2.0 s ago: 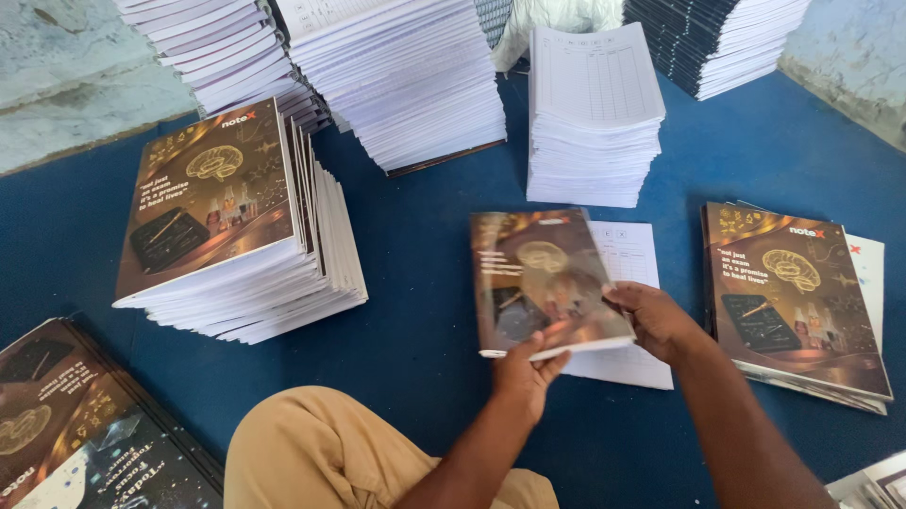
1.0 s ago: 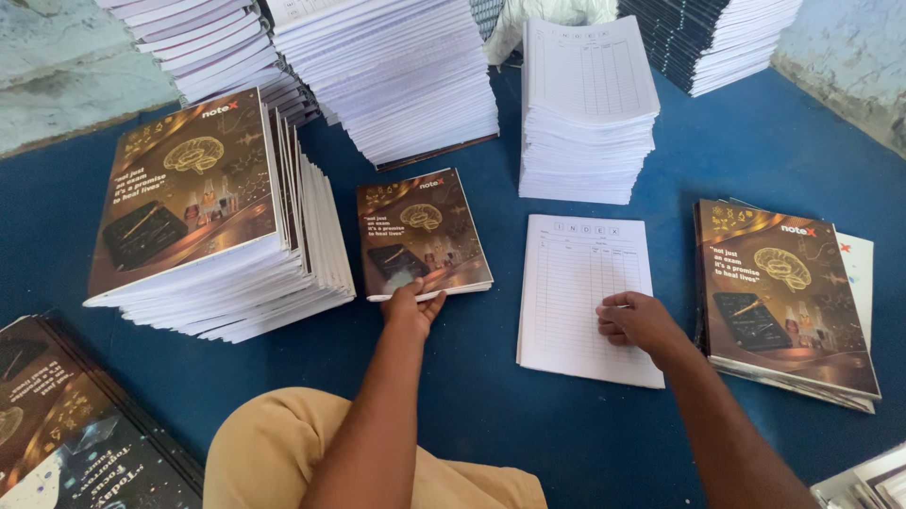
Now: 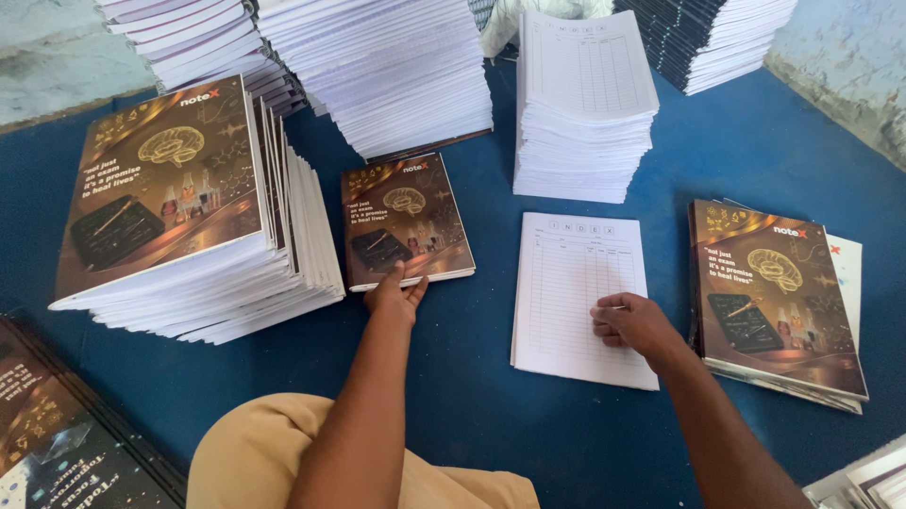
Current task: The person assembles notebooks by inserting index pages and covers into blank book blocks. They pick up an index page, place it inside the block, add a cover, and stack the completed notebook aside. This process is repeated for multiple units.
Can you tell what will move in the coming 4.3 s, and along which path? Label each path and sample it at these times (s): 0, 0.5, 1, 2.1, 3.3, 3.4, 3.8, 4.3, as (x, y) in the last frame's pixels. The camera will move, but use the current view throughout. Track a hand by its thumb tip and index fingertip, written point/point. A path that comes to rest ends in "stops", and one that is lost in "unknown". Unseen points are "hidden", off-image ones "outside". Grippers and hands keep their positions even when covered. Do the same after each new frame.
brown noteX cover with white inside: (774, 296) (774, 296) (774, 296) (774, 296) (773, 287) (773, 285) (773, 286) (739, 284)
left hand: (402, 262)/(404, 268) (412, 270)/(411, 275) (411, 279)/(413, 282) (530, 336)/(522, 299) (521, 339)/(521, 301) (521, 338)/(521, 300) (525, 337)/(522, 299) (535, 335)/(523, 300)
right hand: (594, 310)/(599, 309) (594, 311)/(599, 309) (594, 310)/(599, 309) (631, 289)/(635, 283) (714, 320)/(736, 311) (703, 320)/(730, 310) (689, 337)/(724, 324) (669, 325)/(686, 322)

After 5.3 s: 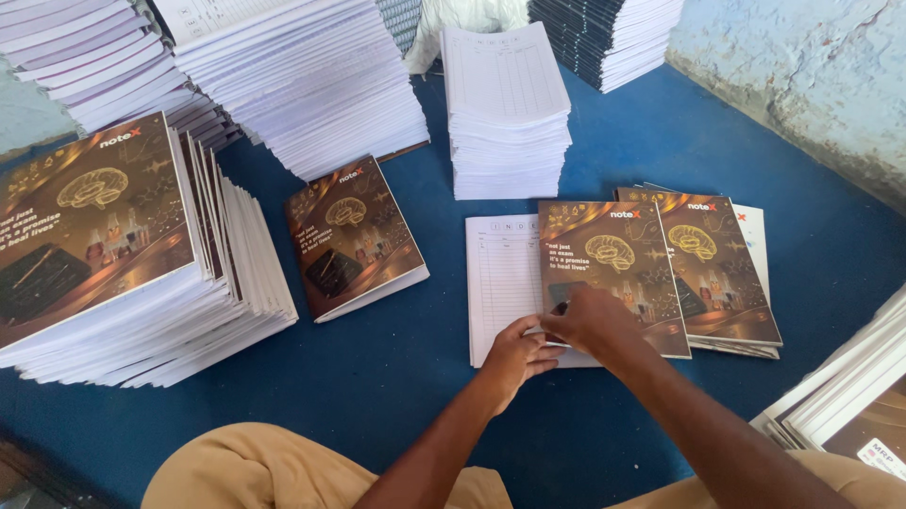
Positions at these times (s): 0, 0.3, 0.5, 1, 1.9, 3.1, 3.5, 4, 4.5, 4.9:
brown noteX cover with white inside: (612, 276) (612, 275) (613, 274) (610, 273) (612, 265) (604, 271) (590, 274) (557, 276) (544, 280) (538, 285)
left hand: (539, 334)/(546, 319) (546, 345)/(536, 314) (547, 346)/(538, 315) (552, 355)/(537, 321) (554, 363)/(541, 331) (567, 389)/(563, 353) (566, 393)/(558, 335) (562, 393)/(537, 334) (554, 391)/(526, 339) (541, 382)/(511, 344)
right hand: (542, 322)/(568, 322) (563, 309)/(577, 317) (597, 296)/(620, 304) (639, 298)/(640, 296) (663, 258)/(673, 257) (603, 251)/(581, 257) (566, 283)/(564, 272) (540, 323)/(556, 288) (545, 333)/(546, 294) (542, 344)/(533, 297)

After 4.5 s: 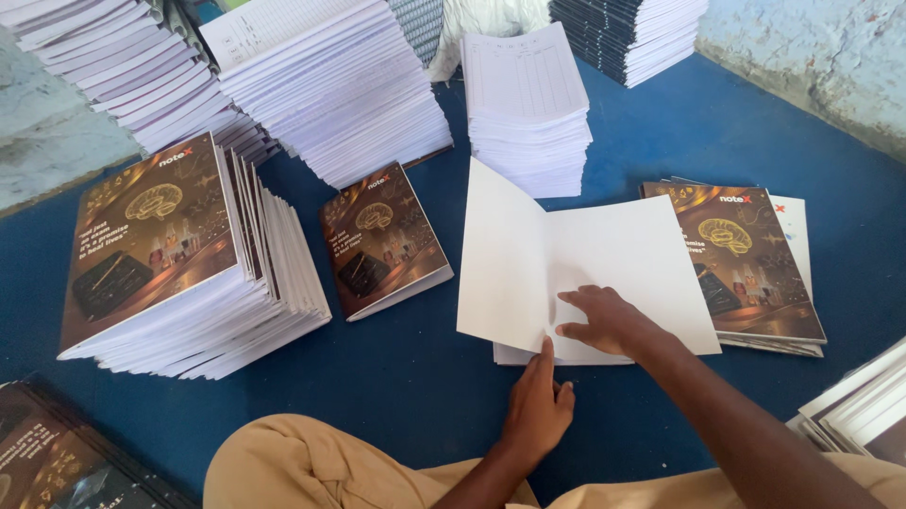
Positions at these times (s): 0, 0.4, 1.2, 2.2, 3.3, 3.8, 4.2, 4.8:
brown noteX cover with white inside: (555, 279) (550, 284) (553, 285) (549, 288) (541, 292) stops
white book block with index page: (524, 76) (524, 76) (524, 76) (524, 76) (512, 85) (513, 86) (512, 108) (510, 118)
left hand: (569, 386)/(541, 336) (557, 378)/(527, 341) (547, 374)/(526, 345) (476, 178)/(478, 187) (459, 122)/(448, 126) (471, 114)/(454, 117) (469, 146)/(466, 154) (480, 147)/(479, 155)
right hand: (560, 331)/(562, 293) (558, 341)/(549, 296) (560, 345)/(549, 302) (553, 349)/(543, 308) (550, 356)/(540, 317) stops

